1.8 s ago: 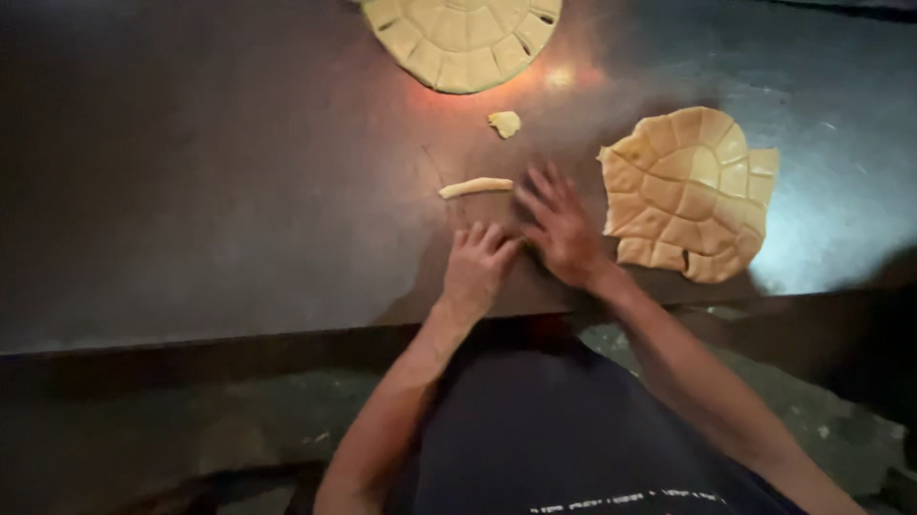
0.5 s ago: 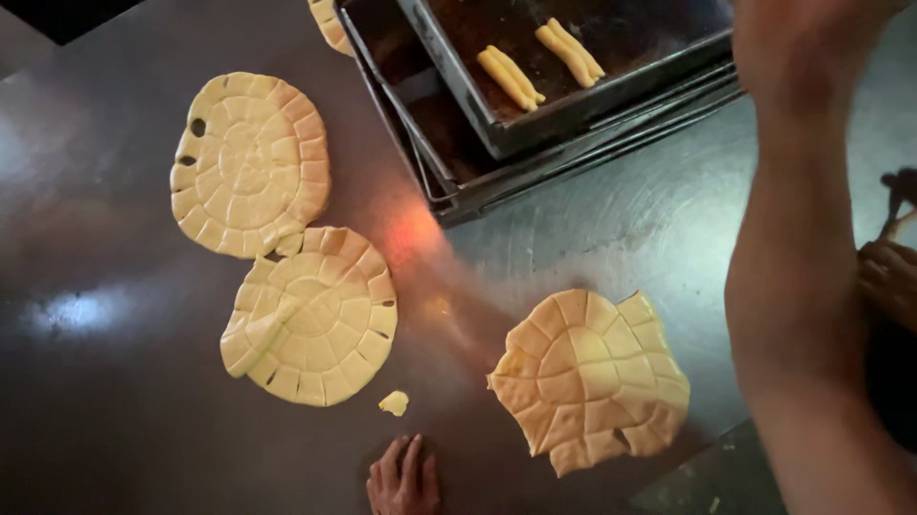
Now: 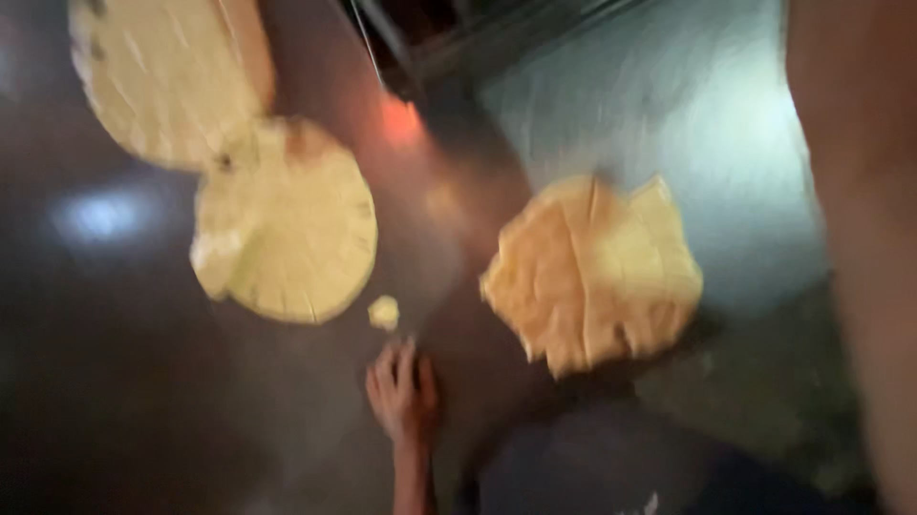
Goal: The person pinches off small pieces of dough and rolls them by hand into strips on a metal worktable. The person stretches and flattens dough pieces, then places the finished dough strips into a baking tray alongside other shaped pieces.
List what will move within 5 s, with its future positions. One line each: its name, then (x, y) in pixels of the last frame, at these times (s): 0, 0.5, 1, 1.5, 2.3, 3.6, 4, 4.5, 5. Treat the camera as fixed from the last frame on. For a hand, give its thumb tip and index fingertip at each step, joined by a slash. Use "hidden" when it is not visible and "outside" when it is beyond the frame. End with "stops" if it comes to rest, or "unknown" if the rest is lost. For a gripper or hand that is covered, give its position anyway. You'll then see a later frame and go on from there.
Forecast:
small dough piece: hidden hidden hidden (413, 447) (416, 444) (479, 379) (471, 378) (461, 377) (455, 345)
small dough piece: hidden hidden hidden (481, 415) (387, 331) (387, 331) (387, 331) (387, 331) (404, 311)
left hand: (424, 360)/(410, 344) (500, 287)/(481, 257) (570, 366)/(575, 350) (405, 444)/(415, 421) (383, 422)/(377, 418) (490, 391)/(484, 377) (458, 389)/(449, 389) (455, 391)/(450, 384) (413, 309)/(402, 311)

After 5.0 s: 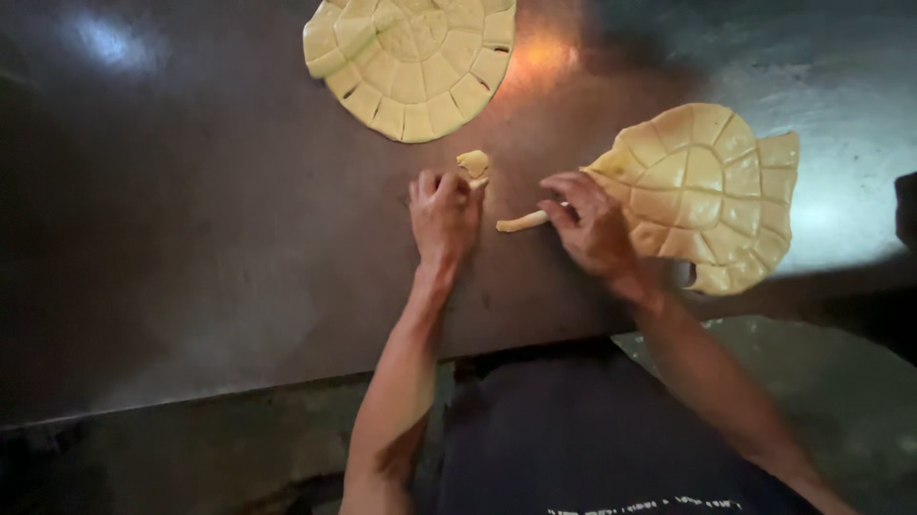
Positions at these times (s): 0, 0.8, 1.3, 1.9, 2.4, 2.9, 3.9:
small dough piece: (476, 183) (464, 298) (472, 279) hidden hidden (428, 269) hidden
left hand: (478, 191)/(465, 190) (443, 258)/(439, 252) (470, 289)/(462, 255) (466, 300)/(461, 289) (435, 286)/(432, 275) (426, 273)/(412, 254) (439, 270)/(436, 244)
right hand: (544, 204)/(547, 184) (481, 256)/(480, 259) (488, 258)/(478, 228) (454, 247)/(446, 228) (425, 267)/(408, 225) (447, 264)/(439, 235) (466, 270)/(455, 254)

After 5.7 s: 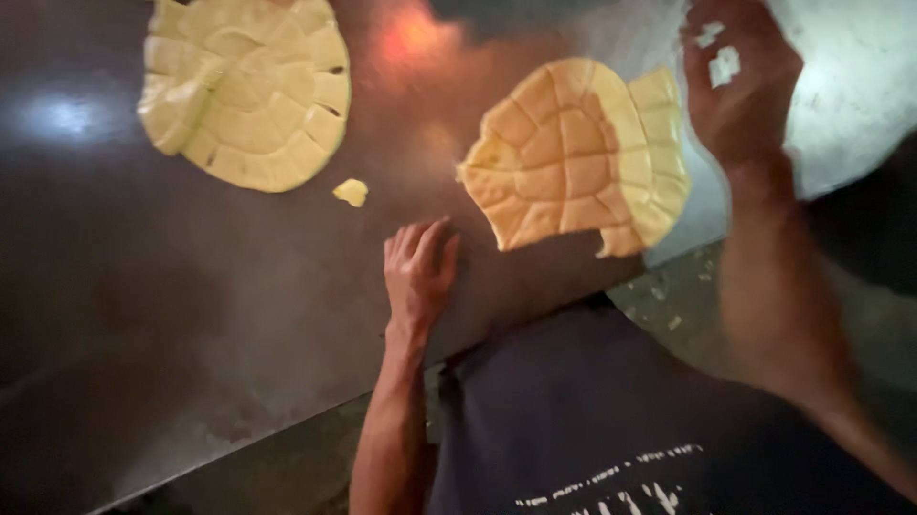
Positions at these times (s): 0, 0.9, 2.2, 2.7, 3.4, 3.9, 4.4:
small dough piece: hidden (471, 323) (351, 282) (400, 280) hidden hidden (364, 290)
small dough piece: hidden (573, 305) (393, 229) stops
left hand: (451, 242)/(443, 224) (453, 317)/(471, 308) (397, 314)/(372, 294) (423, 310)/(404, 286) (411, 325)/(400, 316) (375, 310)/(365, 307) (357, 305)/(348, 302)
right hand: (680, 62)/(688, 48) (585, 298)/(578, 294) (403, 246)/(392, 215) (446, 284)/(417, 270) (369, 295)/(338, 283) (369, 285)/(323, 265) (384, 273)/(356, 263)

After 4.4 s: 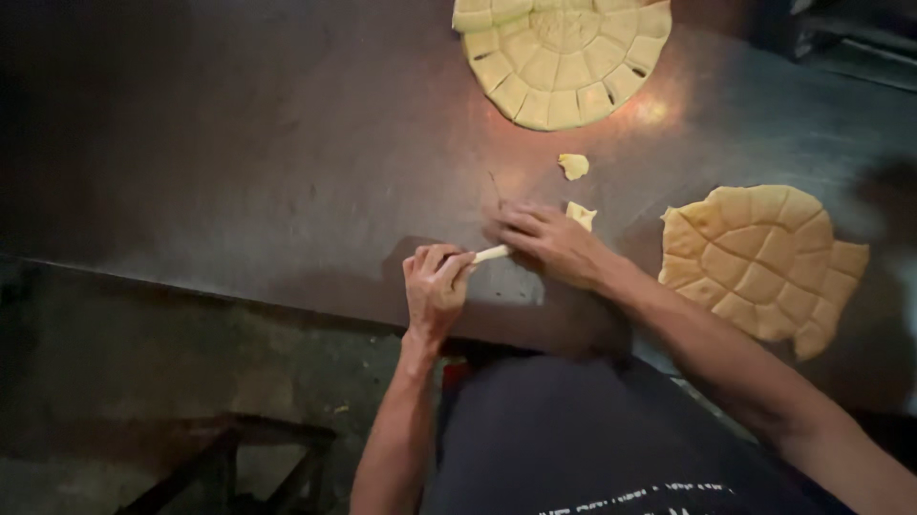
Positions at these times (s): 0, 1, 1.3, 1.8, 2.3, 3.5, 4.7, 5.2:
small dough piece: (491, 253) (493, 194) (493, 194) (493, 194) (493, 194) (493, 194) outside hidden
small dough piece: (580, 216) (556, 249) (559, 253) (597, 237) (560, 276) (533, 219) outside hidden
left hand: (473, 261)/(470, 253) (551, 250)/(553, 238) (547, 254)/(552, 248) (570, 291)/(580, 275) (536, 301)/(558, 277) (507, 225)/(503, 215) unknown
right hand: (512, 251)/(496, 227) (580, 241)/(583, 235) (565, 264)/(571, 262) (644, 247)/(645, 222) (573, 317)/(565, 285) (565, 224)/(555, 200) outside outside

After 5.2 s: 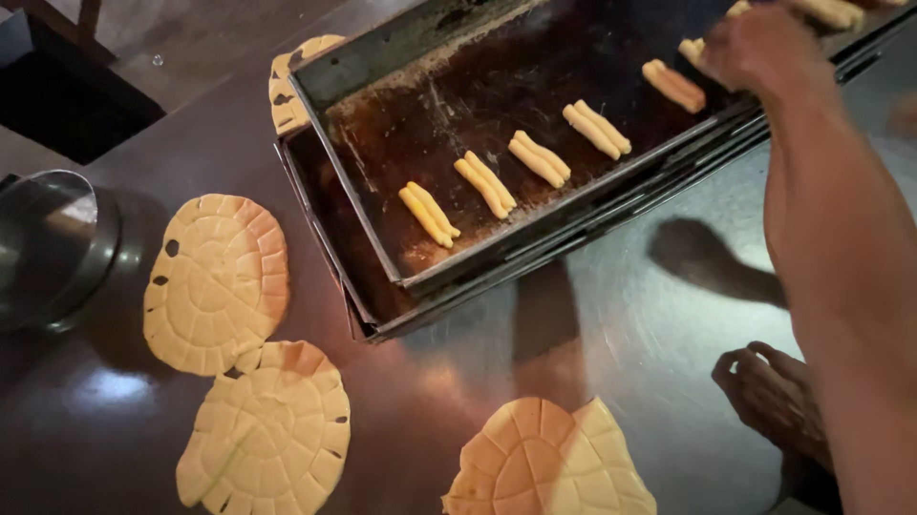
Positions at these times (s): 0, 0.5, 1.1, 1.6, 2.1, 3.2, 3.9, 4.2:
right hand: (713, 9)/(719, 1) (685, 333)/(666, 310) (741, 373)/(725, 349) (757, 359)/(744, 333) (581, 389)/(572, 355) outside outside outside

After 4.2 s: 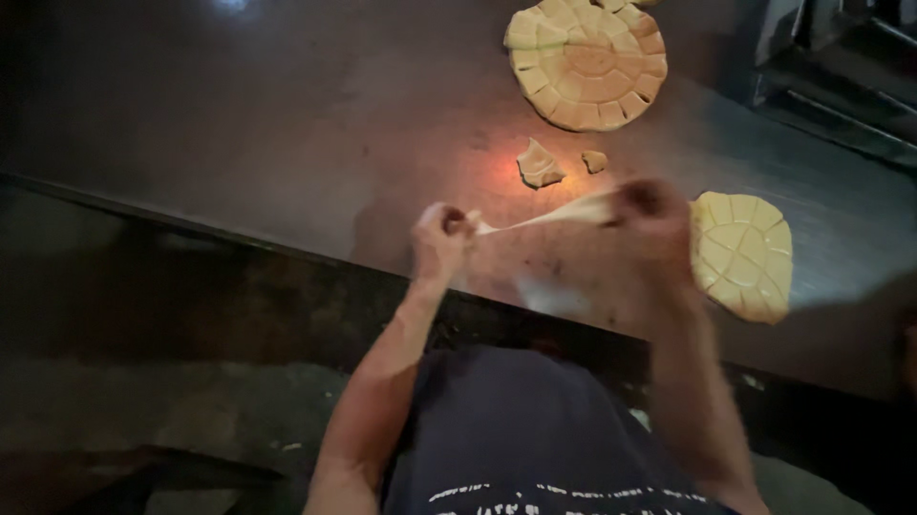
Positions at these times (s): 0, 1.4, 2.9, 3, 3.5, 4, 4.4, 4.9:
small dough piece: (585, 212) (591, 242) (598, 217) (606, 223) (614, 219) stops
small dough piece: (476, 223) (511, 187) (511, 187) (514, 192) (529, 220) (564, 241) (536, 252) (540, 268)
left hand: (470, 217)/(459, 219) (578, 281)/(605, 248) (566, 213)/(571, 203) (535, 197)/(537, 179) (529, 227)/(521, 216) (559, 213)/(556, 208) (543, 279)/(559, 263) (522, 281)/(534, 260)
right hand: (605, 194)/(607, 188) (613, 247)/(624, 222) (624, 242)/(627, 226) (626, 242)/(632, 224) (552, 220)/(549, 219) (586, 225)/(576, 225) (582, 244)/(595, 217) (552, 274)/(547, 258)

